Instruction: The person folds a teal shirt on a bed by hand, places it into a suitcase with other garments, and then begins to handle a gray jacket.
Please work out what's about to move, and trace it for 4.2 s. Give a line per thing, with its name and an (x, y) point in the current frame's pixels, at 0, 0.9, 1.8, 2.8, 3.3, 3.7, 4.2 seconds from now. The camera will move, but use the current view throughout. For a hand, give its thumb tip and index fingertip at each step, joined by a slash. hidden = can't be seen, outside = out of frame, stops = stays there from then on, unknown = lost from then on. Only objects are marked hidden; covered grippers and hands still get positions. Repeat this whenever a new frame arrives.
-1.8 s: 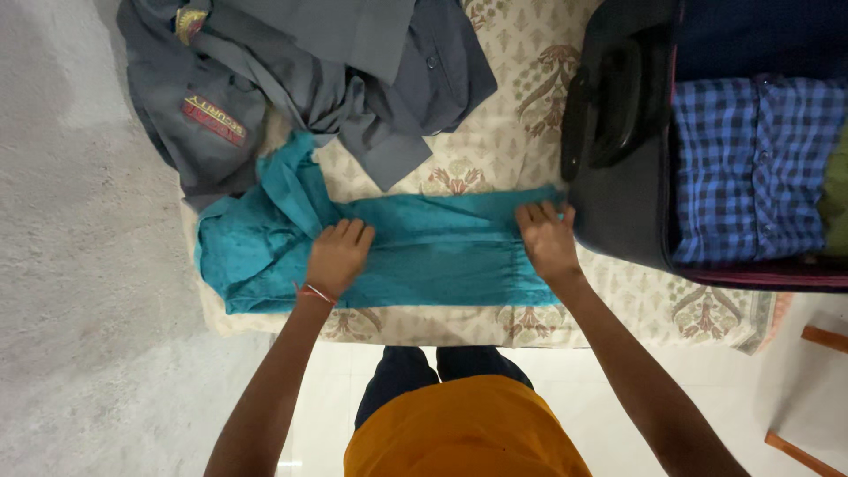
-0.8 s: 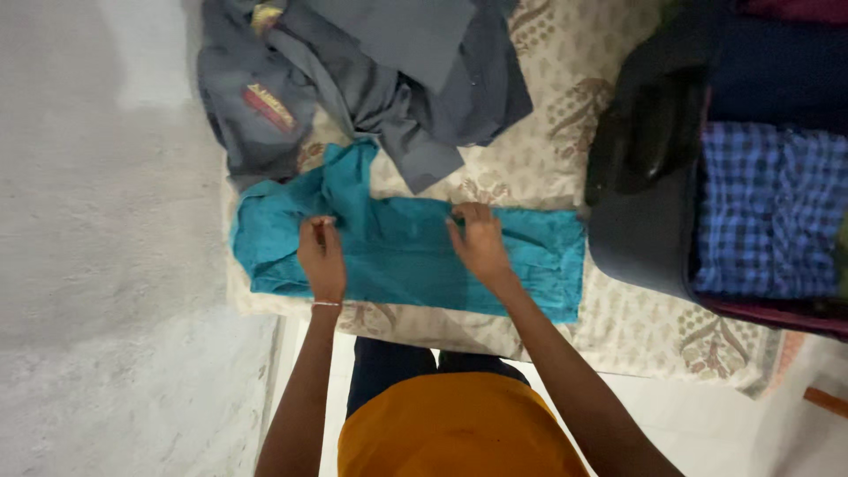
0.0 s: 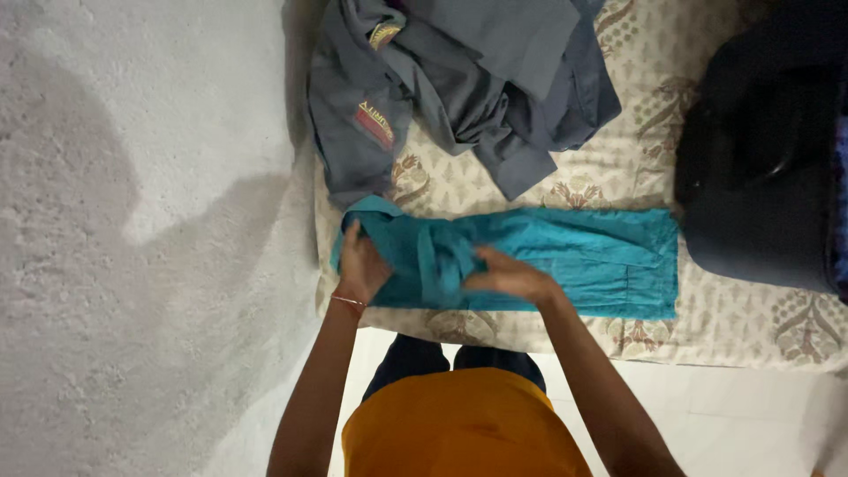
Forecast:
teal shirt: (497, 258) (515, 256) (517, 252) (514, 259) (515, 250) (521, 244) (511, 234)
left hand: (355, 219)/(394, 219) (393, 215)/(388, 208) (428, 236)/(420, 219) (402, 218)/(402, 209) (468, 226)/(464, 216) (523, 270)/(506, 235) (510, 262)/(514, 255)
right hand: (464, 282)/(463, 254) (544, 249)/(527, 244) (565, 239)/(541, 227) (558, 260)/(559, 261) (568, 251)/(550, 245) (548, 241)/(553, 246) (541, 195)/(535, 195)

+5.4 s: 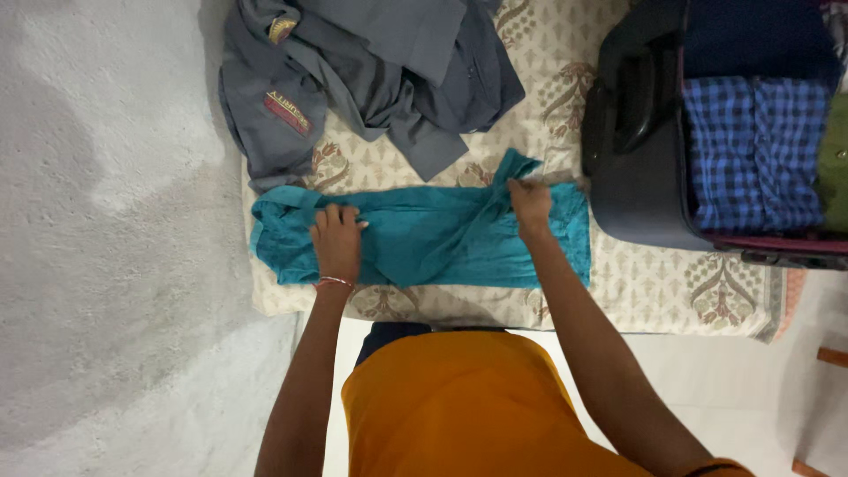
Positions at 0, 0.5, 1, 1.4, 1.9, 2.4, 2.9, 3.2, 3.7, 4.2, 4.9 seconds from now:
teal shirt: (419, 236) (429, 241) (428, 238) (420, 240) (419, 240) (415, 246) (428, 253) (428, 253) (424, 250) (424, 247) (442, 255)
left hand: (366, 224)/(355, 212) (353, 203)/(351, 200) (403, 261)/(402, 252) (369, 240)/(363, 230) (319, 223)/(320, 215) (335, 225)/(324, 213) (322, 219)/(317, 209) (317, 207)/(314, 206) (346, 218)/(351, 193) (360, 231)/(340, 191) (430, 270)/(427, 223)
right hand: (511, 175)/(515, 188) (573, 244)/(571, 250) (583, 230)/(589, 230) (562, 250)/(569, 247) (542, 257)/(560, 256) (414, 257)/(425, 245) (363, 272)/(376, 231) (369, 261)/(367, 228) (354, 258)/(362, 224) (442, 247)/(465, 223) (475, 256)/(496, 226)

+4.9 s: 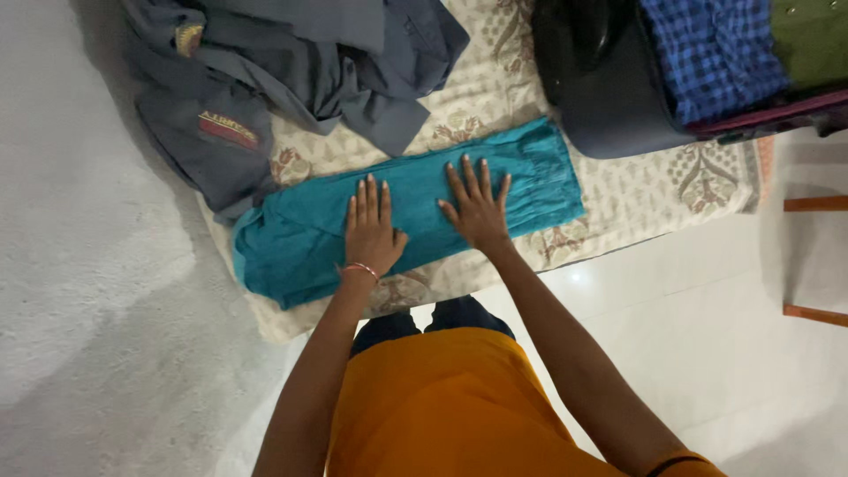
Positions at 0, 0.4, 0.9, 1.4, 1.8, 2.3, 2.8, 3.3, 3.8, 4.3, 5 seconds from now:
teal shirt: (408, 212) (405, 210) (396, 206) (390, 206) (381, 202) (343, 220) (340, 231) (346, 232) (351, 232) (407, 210) (413, 204)
left hand: (402, 231)/(382, 184) (404, 223)/(378, 180) (446, 194)/(410, 162) (446, 192)/(411, 160) (445, 192)/(411, 157) (390, 181)/(411, 178) (394, 220)/(384, 211) (383, 233)/(371, 208) (385, 233)/(379, 214) (430, 217)/(414, 200) (424, 188)/(407, 177)
right hand: (442, 201)/(453, 164) (498, 174)/(514, 142) (514, 153)/(557, 136) (510, 157)/(545, 143) (508, 159)/(522, 128) (415, 209)/(425, 163) (435, 203)/(418, 196) (447, 191)/(455, 185) (445, 193)/(442, 177) (511, 172)/(513, 163) (454, 194)/(464, 189)

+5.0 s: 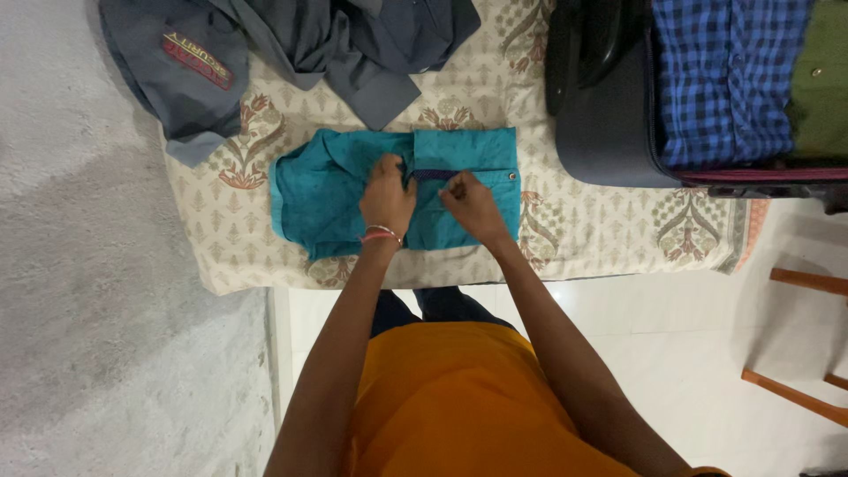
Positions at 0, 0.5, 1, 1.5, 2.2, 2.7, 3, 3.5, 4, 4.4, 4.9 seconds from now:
teal shirt: (398, 191) (402, 191) (405, 198) (397, 193) (390, 206) (395, 209) (398, 207) stops
left hand: (412, 178)/(397, 162) (413, 161)/(401, 152) (437, 175)/(422, 169) (437, 195)/(434, 158) (299, 183)/(285, 165) (275, 173)/(273, 175) (308, 176)/(283, 160) (295, 175)/(295, 169) (310, 188)/(297, 160) (368, 195)/(349, 158) (398, 201)/(374, 167)
right hand: (442, 191)/(454, 189) (440, 188)/(464, 175) (460, 195)/(460, 172) (505, 178)/(529, 166) (454, 199)/(482, 163) (373, 197)/(378, 158) (369, 186)/(380, 148) (324, 217)/(326, 169) (353, 203)/(345, 172) (468, 186)/(483, 158) (494, 195)/(528, 171)

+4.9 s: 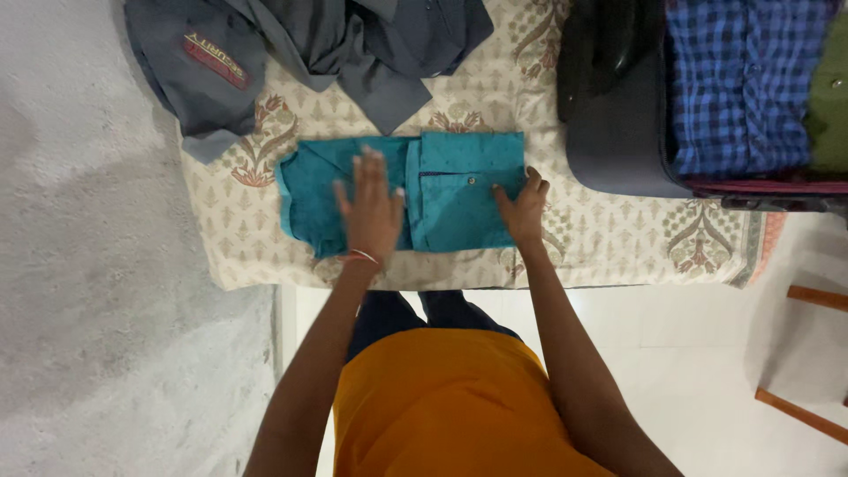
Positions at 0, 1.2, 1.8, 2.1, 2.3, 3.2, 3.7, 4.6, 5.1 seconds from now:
teal shirt: (404, 193) (365, 198) (352, 208) (349, 215) (351, 216) (351, 211) (366, 211) (503, 198) (720, 148)
left hand: (400, 189)/(376, 153) (385, 182)/(397, 167) (275, 189)/(312, 183) (308, 206)/(310, 191) (307, 207)/(284, 174) (338, 220)/(311, 179) (338, 217)/(315, 189) (456, 187)/(452, 176) (698, 115)/(672, 83)
right hand: (498, 187)/(533, 164) (382, 188)/(389, 169) (306, 202)/(327, 181) (349, 197)/(358, 171) (353, 202)/(364, 168) (364, 212)/(374, 176) (403, 198)/(424, 201) (573, 186)/(561, 182) (841, 147)/(778, 135)

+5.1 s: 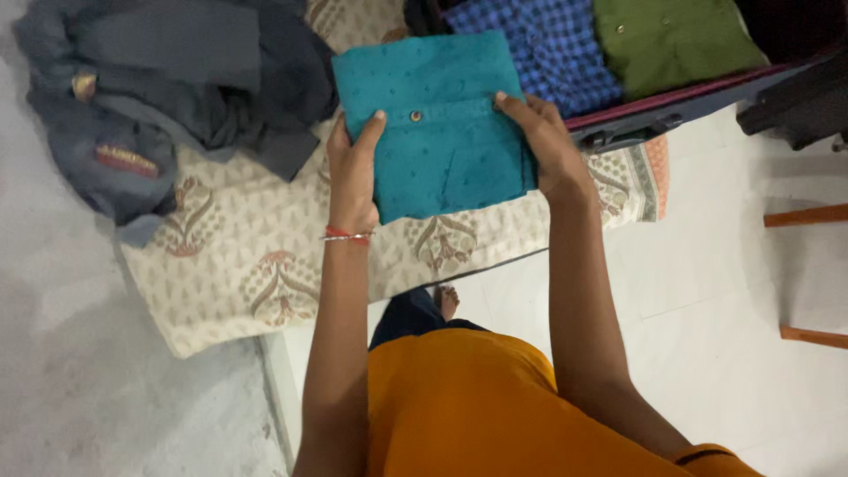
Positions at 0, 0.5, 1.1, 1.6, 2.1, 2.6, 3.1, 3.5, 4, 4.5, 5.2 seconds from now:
teal shirt: (435, 126) (508, 69) outside (662, 5) outside (664, 3) (656, 3) (655, 9) outside stops
left hand: (380, 112)/(376, 96) (454, 42)/(448, 31) outside (605, 20)/(582, 5) outside (649, 15)/outside (641, 14)/outside (633, 20)/outside (615, 14)/outside (516, 70)/(507, 25) (348, 167)/(324, 137)
right hand: (502, 95)/(495, 99) (580, 43)/(561, 56) outside outside outside (643, 12)/outside (632, 17)/outside (630, 19)/outside (621, 16)/outside (525, 68)/(521, 35) (355, 168)/(339, 138)

